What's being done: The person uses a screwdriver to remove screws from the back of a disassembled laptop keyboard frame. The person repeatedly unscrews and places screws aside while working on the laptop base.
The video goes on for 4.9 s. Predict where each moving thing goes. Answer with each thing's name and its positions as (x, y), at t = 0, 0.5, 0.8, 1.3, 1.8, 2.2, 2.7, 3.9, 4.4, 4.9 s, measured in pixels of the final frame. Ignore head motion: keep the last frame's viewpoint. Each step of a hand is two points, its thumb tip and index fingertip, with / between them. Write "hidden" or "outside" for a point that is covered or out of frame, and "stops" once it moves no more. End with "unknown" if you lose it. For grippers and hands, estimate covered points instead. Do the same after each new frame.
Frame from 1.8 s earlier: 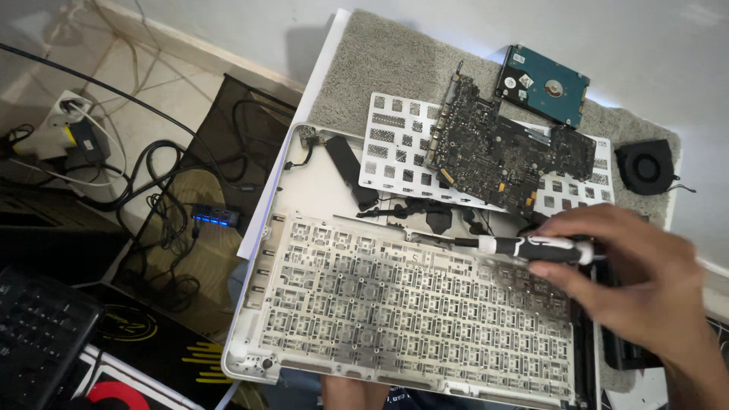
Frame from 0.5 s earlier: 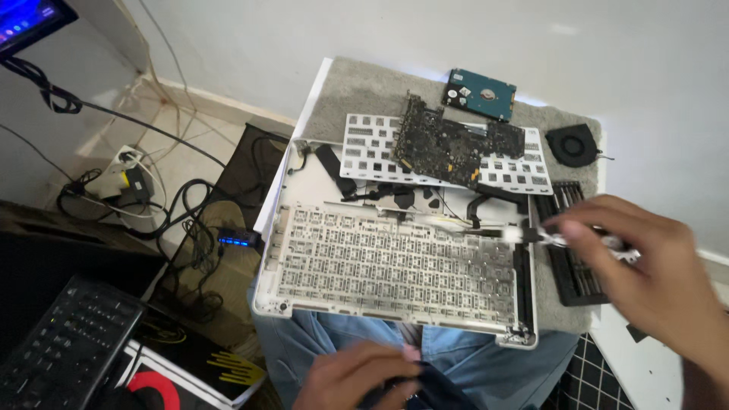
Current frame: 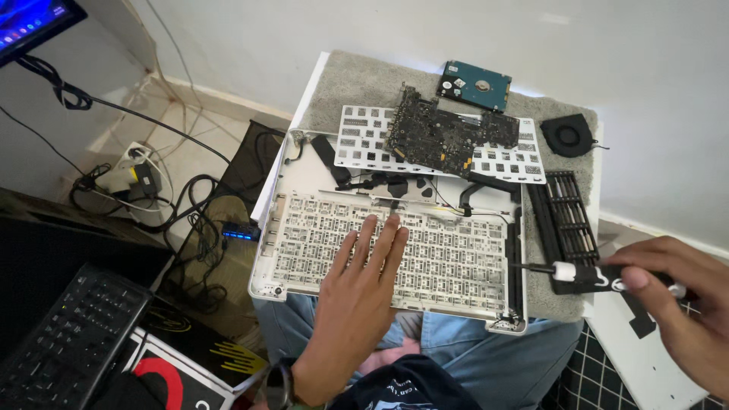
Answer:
black and white screwdriver: (598, 277) (630, 304) (629, 315) (575, 297) (559, 252) (518, 243) (512, 233) (517, 225) (488, 262) (472, 262)
left hand: (398, 304)/(404, 231) (469, 330)/(467, 256) (469, 325)/(465, 254) (470, 308)/(457, 232) (471, 307)/(453, 229) (470, 308)/(452, 230) (470, 307)/(453, 230) (471, 318)/(452, 231) (467, 321)/(451, 232) (459, 324)/(449, 236)
right hand: (628, 267)/(605, 263) (649, 316)/(636, 287) (639, 335)/(664, 297) (586, 321)/(611, 270) (558, 280)/(617, 227) (517, 270)/(551, 217) (518, 254)/(547, 198) (520, 238)/(556, 190) (504, 295)/(495, 260) (496, 271)/(486, 269)

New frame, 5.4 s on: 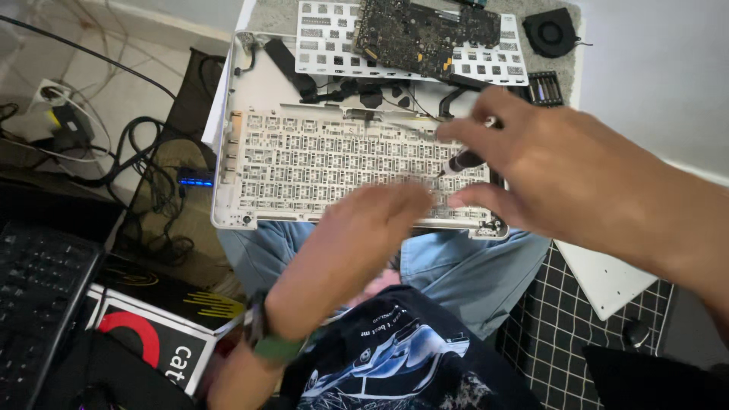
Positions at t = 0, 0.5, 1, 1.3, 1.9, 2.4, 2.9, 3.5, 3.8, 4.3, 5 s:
black and white screwdriver: (465, 161) (463, 168) (468, 160) (462, 164) (467, 141) (477, 143) (464, 148) (346, 130) (204, 170) (114, 207) (104, 201)
left hand: (404, 235)/(428, 214) (392, 225)/(380, 218) (389, 218)/(375, 212) (382, 225)/(378, 236) (463, 187)/(456, 122) (478, 164)/(460, 145) (463, 171)/(464, 135) (400, 159)/(393, 139) (283, 175)/(278, 161) (187, 196)/(163, 187) (167, 191)/(154, 178)
right hand: (469, 191)/(449, 141) (477, 173)/(469, 157) (455, 191)/(452, 140) (476, 188)/(454, 151) (530, 191)/(439, 155) (488, 178)/(455, 125) (515, 170)/(444, 115) (420, 192)/(408, 167) (368, 169)/(360, 163) (259, 35)/(259, 37) (249, 27)/(248, 33)

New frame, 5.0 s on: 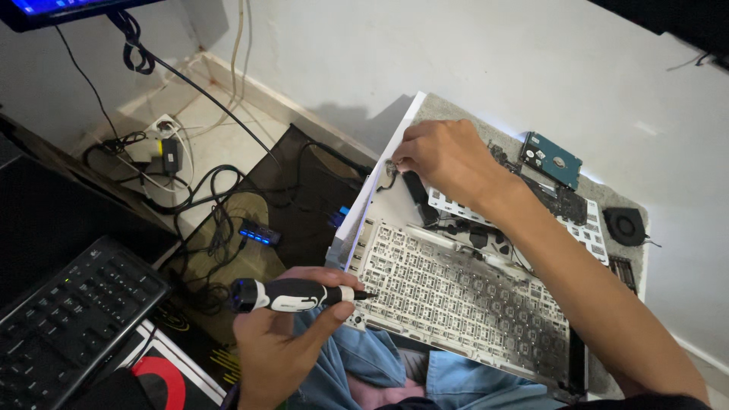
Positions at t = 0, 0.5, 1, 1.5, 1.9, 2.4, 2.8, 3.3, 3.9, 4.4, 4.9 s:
black and white screwdriver: (296, 295) (498, 327) (673, 325) (663, 340) (645, 289) (635, 296) (624, 298) (613, 296) (595, 301) (605, 288) (616, 275)
left hand: (348, 300)/(340, 285) (488, 351)/(480, 320) (537, 390)/(537, 317) (526, 380)/(530, 309) (528, 378)/(529, 309) (528, 377)/(528, 310) (529, 379)/(529, 310) (529, 376)/(530, 311) (525, 378)/(530, 311) (589, 364)/(568, 294) (594, 309)/(597, 289)
right hand: (398, 162)/(395, 164) (492, 372)/(483, 266) (654, 350)/(698, 288) (646, 357)/(669, 305) (628, 299)/(664, 255) (619, 308)/(641, 271) (605, 312)/(613, 293) (608, 313)/(610, 294) (635, 333)/(589, 291) (641, 334)/(597, 302) (653, 335)/(618, 289)

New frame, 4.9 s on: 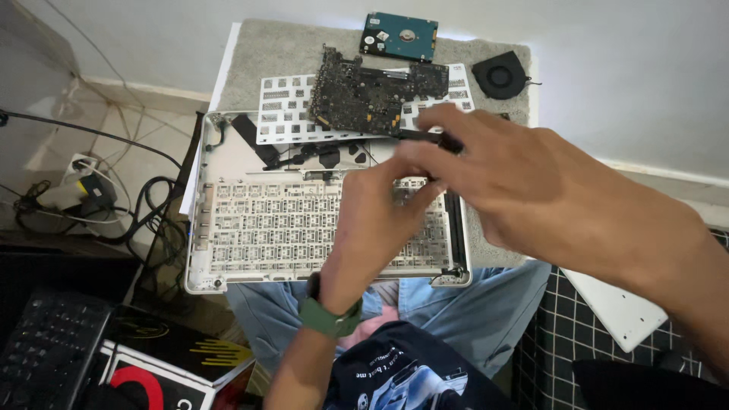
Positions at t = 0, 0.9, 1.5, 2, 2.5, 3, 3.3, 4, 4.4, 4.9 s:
black and white screwdriver: (439, 146) (428, 163) (260, 201) (9, 275) (12, 267) (26, 263) (174, 216) (513, 158) (488, 140) (485, 141)
left hand: (442, 190)/(438, 168) (438, 193)/(424, 160) (303, 230)/(291, 219) (72, 267)/(70, 253) (71, 262)/(52, 251) (85, 266)/(72, 244) (188, 257)/(186, 229) (421, 258)/(410, 212) stops
right hand: (487, 197)/(420, 163) (497, 176)/(410, 134) (353, 247)/(345, 235) (217, 138)/(225, 139) (229, 97)/(221, 111) (195, 104)/(196, 104) (146, 157)/(118, 121) (507, 163)/(523, 132) (482, 147)/(490, 119) (480, 149)/(486, 119)

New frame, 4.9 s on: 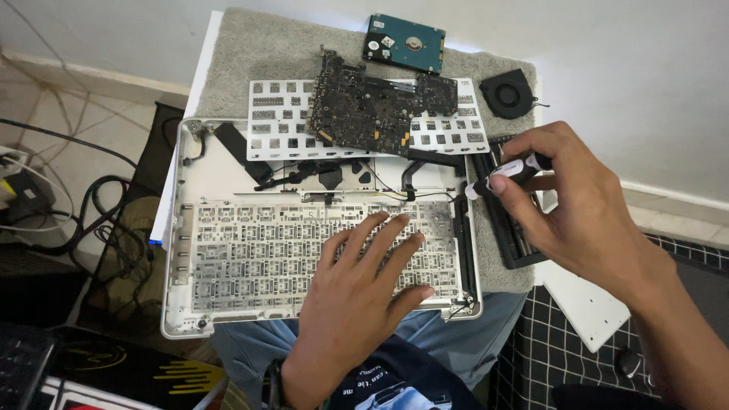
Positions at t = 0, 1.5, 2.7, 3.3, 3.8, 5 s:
black and white screwdriver: (505, 174) (478, 183) (459, 187) (479, 179) (477, 177) outside
left hand: (430, 290)/(419, 239) (430, 289)/(416, 241) (454, 202)/(445, 181) (481, 193)/(464, 181) (493, 202)/(462, 186) (65, 297)/(53, 284)
right hand: (499, 182)/(506, 151) (463, 215)/(471, 161) (497, 217)/(461, 185) (522, 205)/(470, 178) (519, 194)/(462, 169) (215, 171)/(213, 167)

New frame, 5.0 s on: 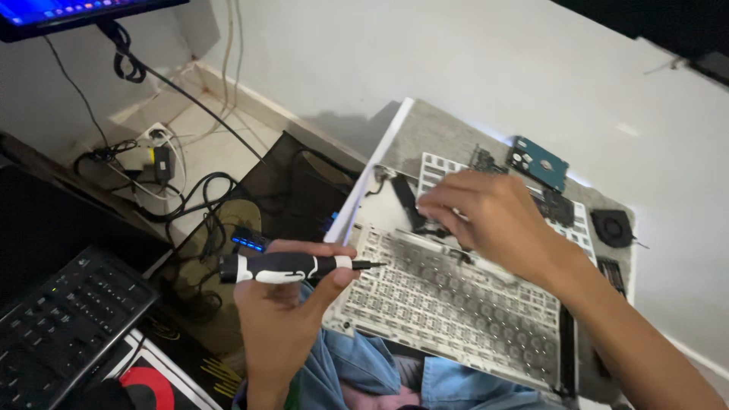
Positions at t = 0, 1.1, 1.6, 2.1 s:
black and white screwdriver: (294, 268) (278, 249) (513, 354) (655, 334)
left hand: (350, 268)/(336, 256) (329, 256)/(319, 245) (506, 374)/(503, 330) (555, 392)/(550, 316)
right hand: (422, 214)/(417, 210) (387, 170)/(386, 165) (516, 374)/(507, 317) (645, 344)/(682, 309)

